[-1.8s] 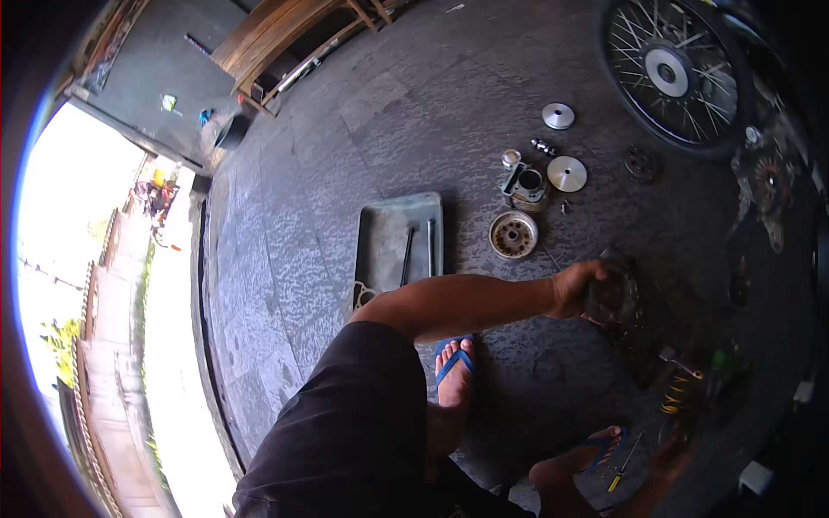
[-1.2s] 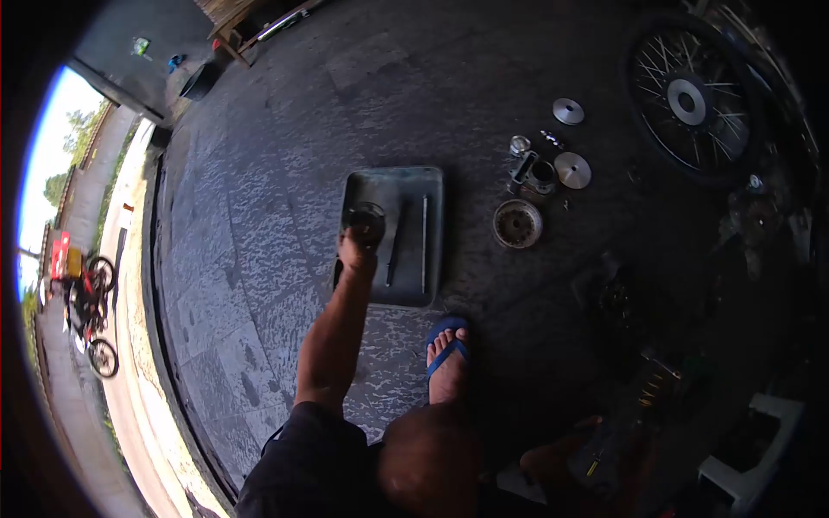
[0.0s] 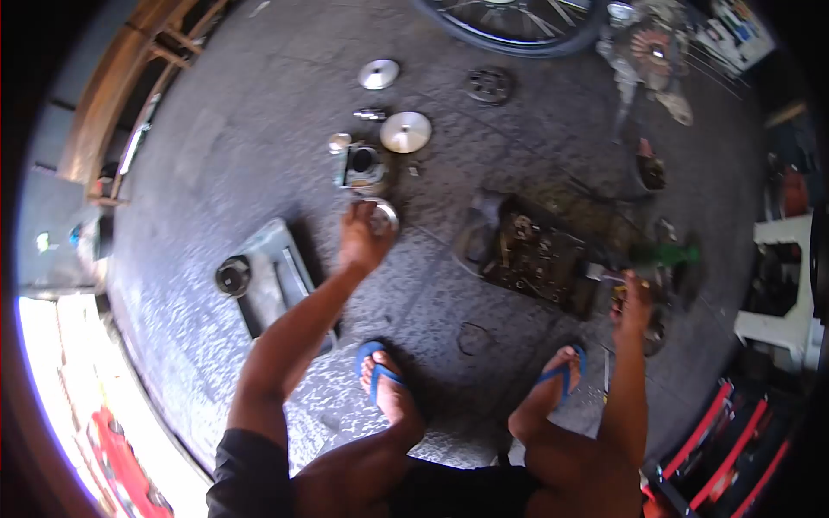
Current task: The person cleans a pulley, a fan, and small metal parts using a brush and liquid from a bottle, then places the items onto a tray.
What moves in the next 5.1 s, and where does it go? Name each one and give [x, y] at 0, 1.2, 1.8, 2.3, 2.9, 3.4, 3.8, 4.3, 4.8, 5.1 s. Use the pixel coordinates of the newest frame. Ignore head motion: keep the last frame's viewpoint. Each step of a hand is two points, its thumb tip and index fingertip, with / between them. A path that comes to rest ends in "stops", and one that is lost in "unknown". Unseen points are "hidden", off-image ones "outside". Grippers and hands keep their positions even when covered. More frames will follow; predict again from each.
large silver pulley disc with fan fins: [405, 131] [414, 121] [538, 244] [525, 249] [532, 249] [530, 252] [535, 254] stops
paintbrush with yellow-tipped handle: [611, 276] [546, 298] [590, 286] [571, 286] [572, 277] [568, 288] [546, 297] [561, 274] [556, 310] [587, 292]
left hand: [388, 223]/[376, 202] [436, 127]/[382, 116] [546, 272]/[522, 212] [512, 223]/[509, 230] [511, 228]/[526, 227] [500, 232]/[522, 227] [506, 231]/[529, 227] [519, 236]/[530, 231] [525, 234]/[530, 227] [522, 232]/[531, 224]
right hand: [632, 268]/[627, 278] [555, 294]/[553, 285] [590, 284]/[593, 275] [578, 289]/[582, 281] [578, 285]/[581, 276] [566, 287]/[570, 275] [562, 289]/[564, 277] [569, 269]/[569, 258] [563, 300]/[565, 288] [589, 286]/[588, 276]

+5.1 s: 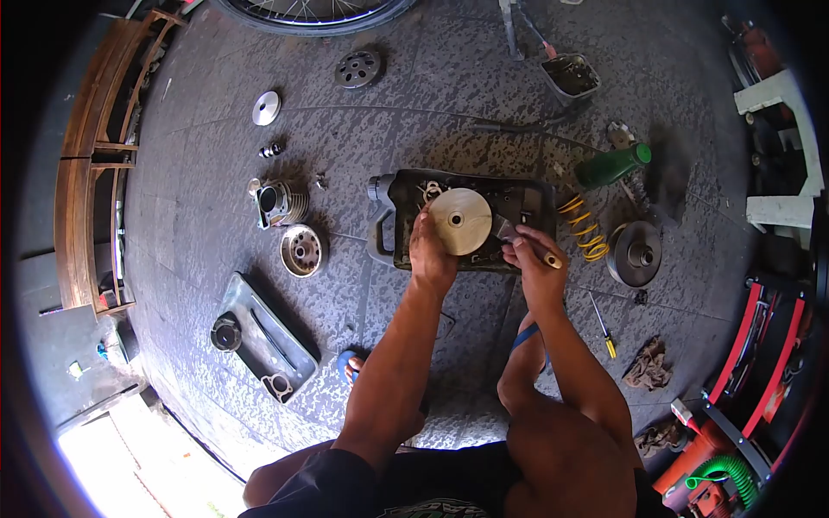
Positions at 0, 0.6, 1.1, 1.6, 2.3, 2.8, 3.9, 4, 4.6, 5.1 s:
large silver pulley disc with fan fins: [459, 220] [433, 220] [445, 211] [429, 214] [444, 213] [437, 222] [446, 229] [444, 226] [444, 235] [444, 227]
paintbrush with yellow-tipped handle: [526, 242] [508, 233] [491, 247] [505, 225] [481, 244] [501, 221] [508, 219] [500, 232] [483, 232] [502, 210]
left hand: [423, 207]/[437, 192] [389, 200]/[443, 185] [416, 194]/[455, 182] [396, 195]/[442, 184] [414, 205]/[450, 185] [407, 192]/[452, 188] [428, 195]/[467, 199] [428, 194]/[468, 198] [435, 197]/[469, 204] [420, 194]/[459, 195]
right hand: [518, 239]/[515, 227] [499, 236]/[498, 227] [477, 235]/[479, 229] [497, 222]/[500, 212] [467, 232]/[469, 226] [488, 224]/[487, 214] [499, 219]/[500, 215] [497, 223]/[497, 220] [473, 223]/[473, 214] [477, 212]/[480, 204]

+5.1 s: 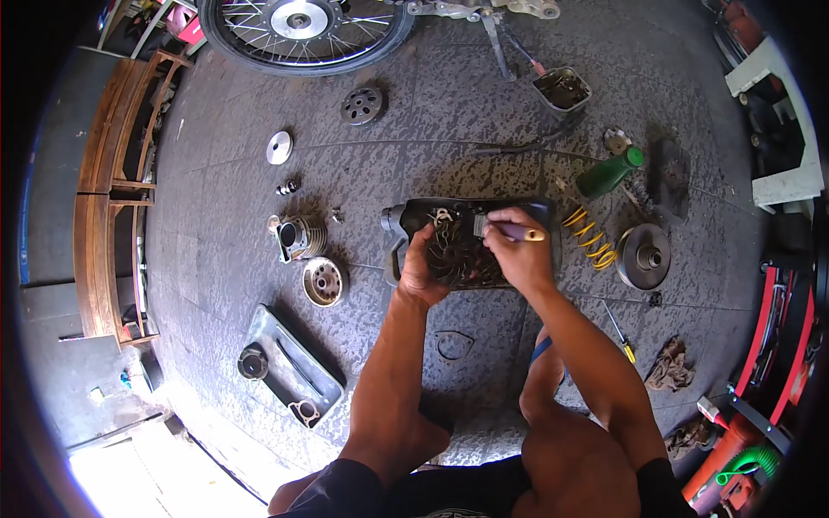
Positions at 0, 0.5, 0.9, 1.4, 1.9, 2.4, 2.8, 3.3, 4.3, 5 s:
large silver pulley disc with fan fins: [453, 251] [453, 252] [443, 252] [447, 249] [441, 252] [441, 250] [449, 255] [442, 252] [440, 250] [437, 245]
paintbrush with yellow-tipped handle: [505, 229] [517, 233] [514, 239] [486, 259] [523, 244] [501, 248] [519, 231] [511, 242] [497, 243] [499, 253]
left hand: [429, 221]/[465, 219] [424, 224]/[461, 216] [415, 227]/[455, 216] [422, 227]/[458, 216] [410, 236]/[445, 212] [417, 235]/[446, 210] [422, 240]/[450, 215] [411, 238]/[441, 211] [405, 233]/[446, 210] [407, 231]/[442, 204]
right hand: [482, 234]/[485, 226] [499, 227]/[501, 220] [495, 238]/[497, 229] [471, 248]/[469, 242] [502, 241]/[504, 232] [483, 236]/[483, 231] [487, 231]/[486, 224] [489, 239]/[491, 234] [480, 247]/[475, 237] [479, 250]/[479, 243]

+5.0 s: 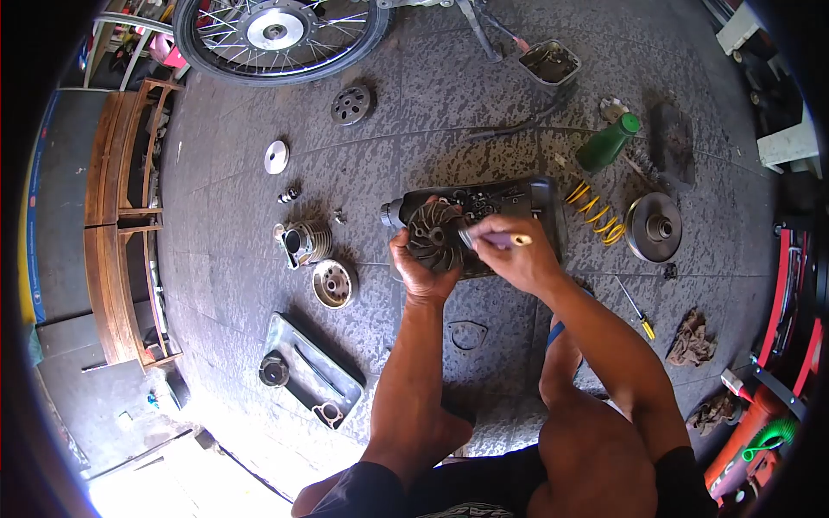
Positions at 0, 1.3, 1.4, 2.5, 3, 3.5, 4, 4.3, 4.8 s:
paintbrush with yellow-tipped handle: [492, 238] [489, 253] [490, 255] [568, 199] stops
green plastic bottle: [606, 142] [606, 142] [606, 142] [584, 154] [566, 237] [571, 250] [591, 239] [592, 253] [594, 242]
left hand: [403, 226]/[437, 194] [404, 216]/[446, 196] [404, 216]/[448, 198] [404, 214]/[446, 189] [403, 207]/[442, 190] [409, 204]/[444, 187] [412, 207]/[444, 184] stops
right hand: [478, 237]/[477, 229] [473, 257]/[470, 251] [472, 254]/[471, 247] [622, 137]/[601, 139] [555, 264]/[591, 204] [555, 282]/[598, 221] [567, 266]/[613, 216] [564, 282]/[611, 222] [564, 279]/[611, 207]

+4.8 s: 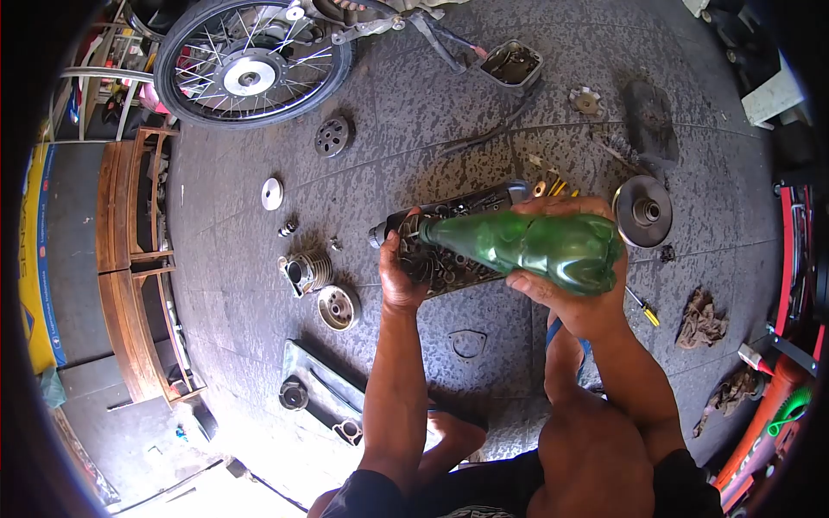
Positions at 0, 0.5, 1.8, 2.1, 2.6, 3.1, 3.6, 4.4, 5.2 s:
large silver pulley disc with fan fins: [414, 246] [413, 245] [403, 249] [402, 255] [400, 250] [402, 256] [403, 257] [427, 254] [436, 239]
green plastic bottle: [528, 246] [531, 257] [553, 283] [569, 367] [594, 276] [568, 292] [570, 283] [580, 282] [570, 291]
left hand: [390, 227]/[418, 207] [387, 228]/[416, 205] [363, 239]/[407, 205] [356, 246]/[406, 207] [363, 238]/[403, 210] [357, 246]/[398, 208] [357, 243]/[403, 211] [387, 227]/[418, 223] [399, 240]/[427, 223]
right hand: [511, 285]/[550, 207] [506, 295]/[545, 227] [530, 303]/[575, 237] [541, 361]/[594, 292] [564, 315]/[598, 210] [531, 320]/[574, 252] [532, 310]/[579, 243] [551, 316]/[594, 236] [538, 325]/[588, 255]

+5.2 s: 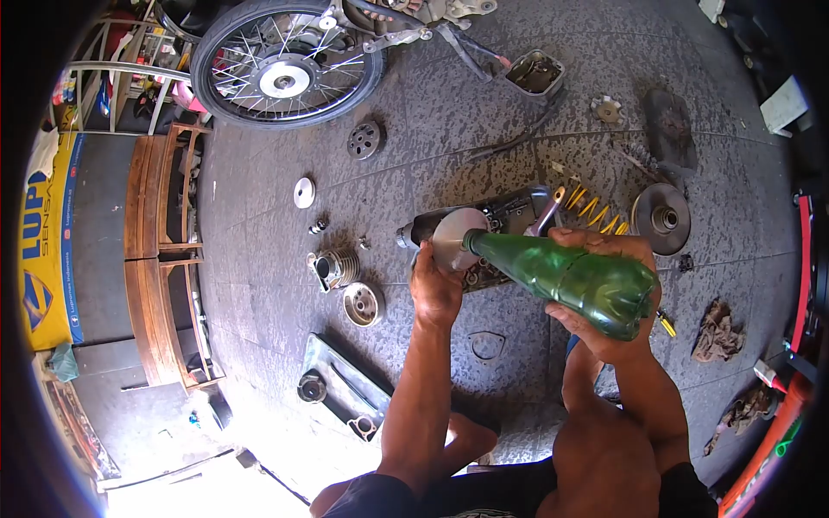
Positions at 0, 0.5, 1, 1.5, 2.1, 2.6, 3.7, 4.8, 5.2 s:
large silver pulley disc with fan fins: [459, 238] [455, 237] [454, 235] [462, 238] [474, 234] [422, 261] [335, 411] hidden hidden
green plastic bottle: [567, 275] [577, 269] [584, 268] [597, 247] [592, 228] hidden hidden [608, 168] [608, 168]
left hand: [424, 238]/[451, 223] [420, 234]/[444, 223] [414, 233]/[439, 217] [422, 234]/[446, 216] [440, 237]/[460, 235] [383, 260]/[408, 262] [320, 420]/[328, 416] [312, 200]/[294, 204] [318, 184]/[292, 194]
right hand: [544, 315]/[592, 247] [552, 305]/[602, 241] [564, 300]/[609, 236] [573, 279]/[624, 216] [625, 236]/[623, 211] [624, 216]/[600, 204] [620, 257]/[599, 247] [624, 154]/[604, 175] [643, 183]/[627, 205]

